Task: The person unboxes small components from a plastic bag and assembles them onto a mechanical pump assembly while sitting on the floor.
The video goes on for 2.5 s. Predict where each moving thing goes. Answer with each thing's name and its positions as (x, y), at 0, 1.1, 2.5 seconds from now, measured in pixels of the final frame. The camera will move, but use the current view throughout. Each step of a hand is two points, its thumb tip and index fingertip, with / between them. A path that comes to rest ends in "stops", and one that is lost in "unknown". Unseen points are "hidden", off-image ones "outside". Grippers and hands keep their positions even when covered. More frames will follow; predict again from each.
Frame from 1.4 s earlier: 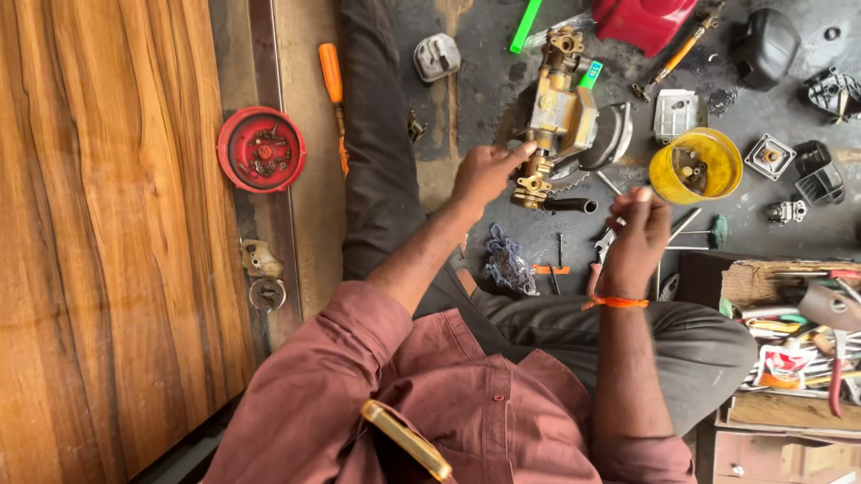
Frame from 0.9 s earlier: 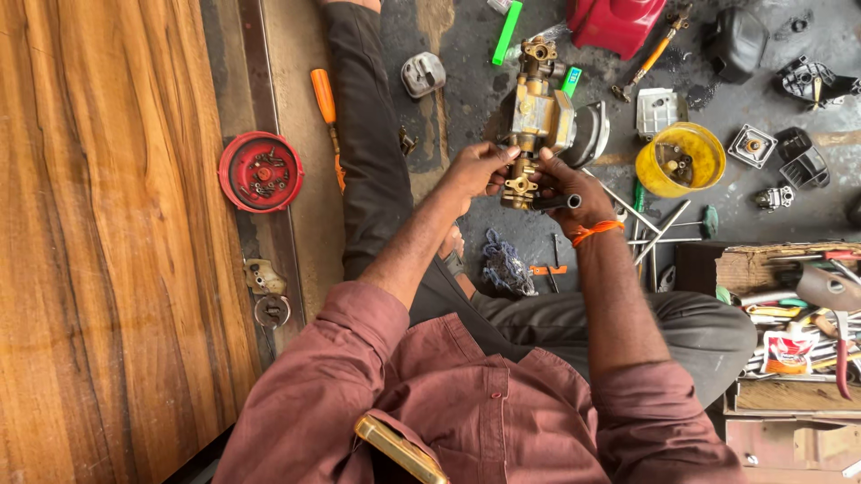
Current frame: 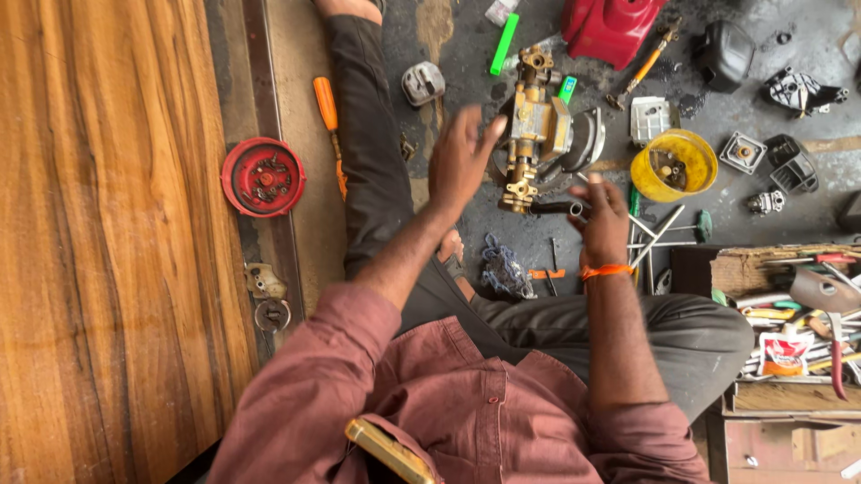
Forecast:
left hand: (507, 131)/(489, 117) (572, 175)/(561, 122) (559, 227)/(555, 197)
right hand: (584, 179)/(575, 179) (562, 234)/(605, 200) (500, 288)/(505, 265)

